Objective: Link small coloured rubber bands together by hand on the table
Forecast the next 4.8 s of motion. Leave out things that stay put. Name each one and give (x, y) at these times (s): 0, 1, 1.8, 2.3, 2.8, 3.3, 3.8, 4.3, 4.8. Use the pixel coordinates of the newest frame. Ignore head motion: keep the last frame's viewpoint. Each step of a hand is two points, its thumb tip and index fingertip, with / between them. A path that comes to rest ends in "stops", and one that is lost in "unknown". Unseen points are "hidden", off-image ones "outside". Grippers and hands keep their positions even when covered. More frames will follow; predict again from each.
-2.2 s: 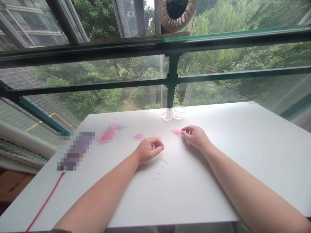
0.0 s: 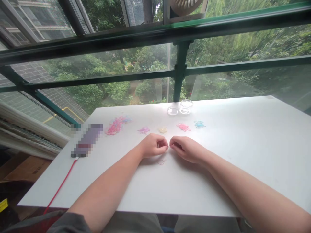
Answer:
purple rubber band: (169, 148) (169, 148) (168, 147) (169, 148) (168, 148) (167, 142) (169, 145) (169, 147) (170, 148)
left hand: (166, 149)/(167, 150) (165, 148)/(165, 149) (165, 147)/(165, 148) (168, 149)/(167, 148) (167, 150)/(166, 149) (161, 143)/(159, 143) (165, 149)/(164, 150) (165, 148)/(164, 149) (167, 151)/(167, 151)
right hand: (175, 147)/(172, 149) (174, 147)/(175, 149) (173, 148)/(174, 149) (173, 149)/(176, 150) (172, 149)/(178, 151) (174, 144)/(180, 145) (174, 145)/(178, 145) (173, 148)/(176, 149) (174, 149)/(177, 150)

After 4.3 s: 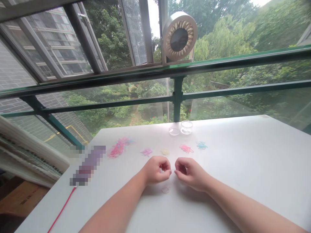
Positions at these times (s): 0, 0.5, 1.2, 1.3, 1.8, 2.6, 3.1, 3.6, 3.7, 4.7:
purple rubber band: (173, 172) (174, 173) (175, 173) (175, 173) (174, 169) (175, 164) (167, 161) (147, 151) stops
left hand: (169, 173)/(168, 174) (171, 175)/(171, 176) (171, 175)/(171, 174) (171, 174)/(171, 174) (172, 173)/(171, 172) (168, 170)/(167, 170) (164, 164)/(163, 165) (146, 151)/(146, 152) stops
right hand: (177, 172)/(181, 173) (178, 173)/(181, 174) (178, 174)/(180, 175) (178, 174)/(181, 175) (178, 172)/(183, 175) (181, 164)/(185, 168) (179, 165)/(182, 167) (181, 167)/(185, 170) (180, 168)/(184, 171) (178, 170)/(182, 174)

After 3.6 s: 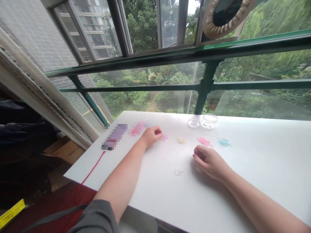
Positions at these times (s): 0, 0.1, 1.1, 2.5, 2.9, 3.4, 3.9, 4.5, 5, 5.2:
yellowish rubber band: (181, 172) (181, 172) (181, 172) (181, 172) (181, 172) (181, 172) (181, 172) (181, 168) (185, 162) (187, 157)
left hand: (162, 135)/(162, 136) (161, 136)/(161, 136) (160, 136)/(161, 136) (167, 136)/(168, 133) (161, 141)/(165, 137) (161, 143)/(160, 135) (159, 135)/(160, 135) (163, 137)/(163, 137) (175, 148)/(175, 148) (187, 159)/(188, 157)
right hand: (196, 157)/(199, 160) (195, 157)/(198, 161) (193, 158)/(196, 163) (194, 158)/(195, 161) (194, 159)/(194, 161) (193, 159)/(193, 162) (193, 159)/(193, 162) (183, 175)/(180, 172) (187, 164)/(186, 166) (191, 158)/(190, 160)

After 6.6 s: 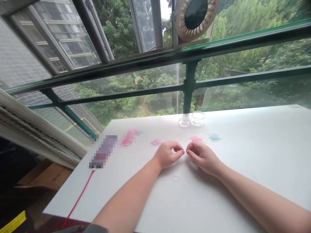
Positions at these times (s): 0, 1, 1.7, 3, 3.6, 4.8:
left hand: (184, 152)/(184, 154) (176, 151)/(176, 152) (177, 152)/(176, 152) (177, 152)/(177, 153) (180, 154)/(179, 154) (179, 157)/(179, 158)
right hand: (187, 151)/(189, 153) (189, 151)/(191, 155) (191, 148)/(193, 151) (190, 152)/(190, 153) (186, 159)/(186, 157) (190, 151)/(191, 152)

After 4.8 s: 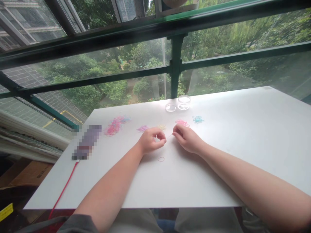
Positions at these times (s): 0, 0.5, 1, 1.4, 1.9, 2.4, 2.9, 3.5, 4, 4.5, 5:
yellowish rubber band: (170, 137) (167, 134) (167, 134) (160, 127) (159, 128) hidden hidden hidden hidden hidden hidden
pink rubber band: (161, 159) (161, 159) (161, 159) (161, 159) (161, 159) (161, 159) (165, 150) (169, 140) (169, 141) (169, 143) (169, 144)
left hand: (164, 140)/(164, 141) (162, 135)/(162, 134) (164, 134)/(166, 134) (158, 127)/(159, 126) (156, 127)/(156, 126) (160, 164)/(158, 158) (163, 152)/(163, 153) (169, 142)/(166, 142) (170, 143)/(168, 143) (168, 145)/(167, 144) (167, 145)/(168, 145)
right hand: (175, 134)/(175, 135) (174, 135)/(175, 136) (172, 137)/(173, 138) (172, 138)/(173, 139) (173, 137)/(174, 139) (174, 138)/(175, 139) (175, 141)/(174, 142) (171, 140)/(170, 140) (171, 141)/(171, 142) (172, 142)/(170, 144) (171, 143)/(169, 145)

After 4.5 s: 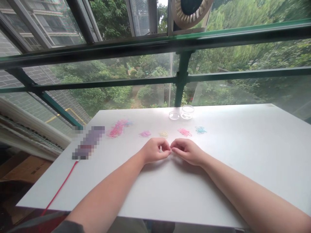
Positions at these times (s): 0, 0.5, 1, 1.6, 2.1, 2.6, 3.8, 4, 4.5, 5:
pink rubber band: (171, 151) (170, 152) (171, 151) (171, 149) (172, 147) (171, 149) (172, 146) (173, 144) (174, 143) (170, 151)
right hand: (174, 150)/(172, 152) (173, 151)/(170, 153) (173, 149)/(173, 151) (173, 148)/(174, 150) (174, 145)/(175, 150) (173, 149)/(174, 151) (176, 143)/(178, 145) (178, 138)/(180, 142) (178, 139)/(179, 142) (174, 152)/(176, 153)

